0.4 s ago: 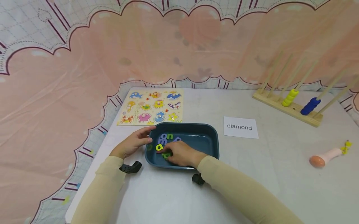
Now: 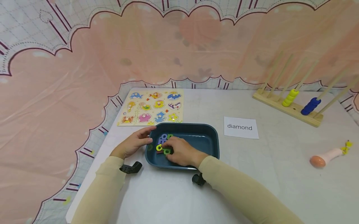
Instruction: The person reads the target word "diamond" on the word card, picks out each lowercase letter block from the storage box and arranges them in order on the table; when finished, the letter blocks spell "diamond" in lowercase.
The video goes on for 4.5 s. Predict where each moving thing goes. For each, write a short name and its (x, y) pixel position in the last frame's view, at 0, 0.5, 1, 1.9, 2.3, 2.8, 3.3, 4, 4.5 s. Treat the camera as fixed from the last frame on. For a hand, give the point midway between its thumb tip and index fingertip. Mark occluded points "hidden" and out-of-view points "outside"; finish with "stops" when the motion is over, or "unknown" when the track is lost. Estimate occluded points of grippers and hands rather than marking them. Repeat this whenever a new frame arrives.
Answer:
green letter d block: (167, 151) (167, 149) (172, 147) (190, 139) (203, 132) (221, 128) (229, 133) (229, 139) (228, 141)
right hand: (160, 151) (158, 149) (164, 148) (185, 139) (199, 133) (218, 128) (225, 132) (226, 138) (225, 139)

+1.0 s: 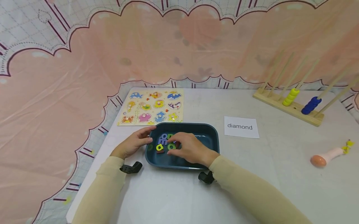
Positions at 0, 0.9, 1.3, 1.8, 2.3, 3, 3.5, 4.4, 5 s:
green letter d block: (172, 147) (190, 138) (203, 132) (221, 128) (229, 133) (229, 139) stops
right hand: (164, 148) (185, 139) (199, 132) (218, 128) (226, 132) (226, 137) stops

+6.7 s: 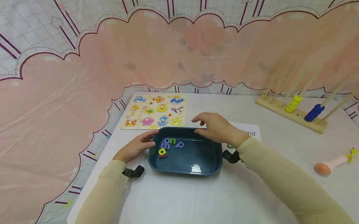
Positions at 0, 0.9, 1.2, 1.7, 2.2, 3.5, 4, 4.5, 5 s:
dark red letter i block: (163, 156) (163, 156) (163, 156) (163, 156) (163, 156) (170, 155) (176, 152) (173, 150) (175, 148)
right hand: (190, 127) (175, 135) (170, 138) (162, 149) (160, 157) (167, 158) (172, 155) (168, 153) (167, 154)

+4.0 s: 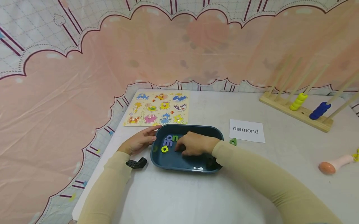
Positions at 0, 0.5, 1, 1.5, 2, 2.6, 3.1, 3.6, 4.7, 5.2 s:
dark red letter i block: (178, 150) (175, 148) (177, 146) (178, 144) (180, 142) (207, 133) (230, 133) (240, 140) stops
right hand: (174, 153) (170, 151) (169, 151) (169, 151) (173, 144) (201, 135) (225, 135) (235, 140) stops

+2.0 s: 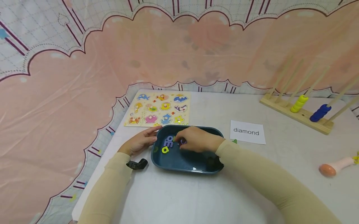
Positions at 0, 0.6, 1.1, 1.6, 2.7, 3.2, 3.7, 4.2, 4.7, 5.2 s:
dark red letter i block: (181, 142) (208, 134) (231, 134) (241, 141) stops
right hand: (174, 145) (202, 136) (226, 136) (235, 141) (234, 143) (234, 143) (234, 143) (233, 143) (235, 136) (224, 133)

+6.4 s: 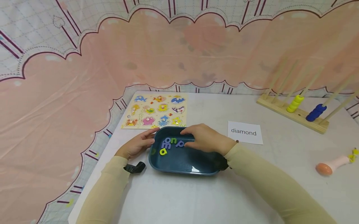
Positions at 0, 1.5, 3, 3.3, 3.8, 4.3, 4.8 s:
yellow letter a block: (163, 152) (163, 152) (165, 155) (164, 155) (165, 153) (171, 148) (182, 144)
right hand: (179, 139) (162, 149) (161, 154) (161, 155) (161, 152) (167, 148) (179, 143)

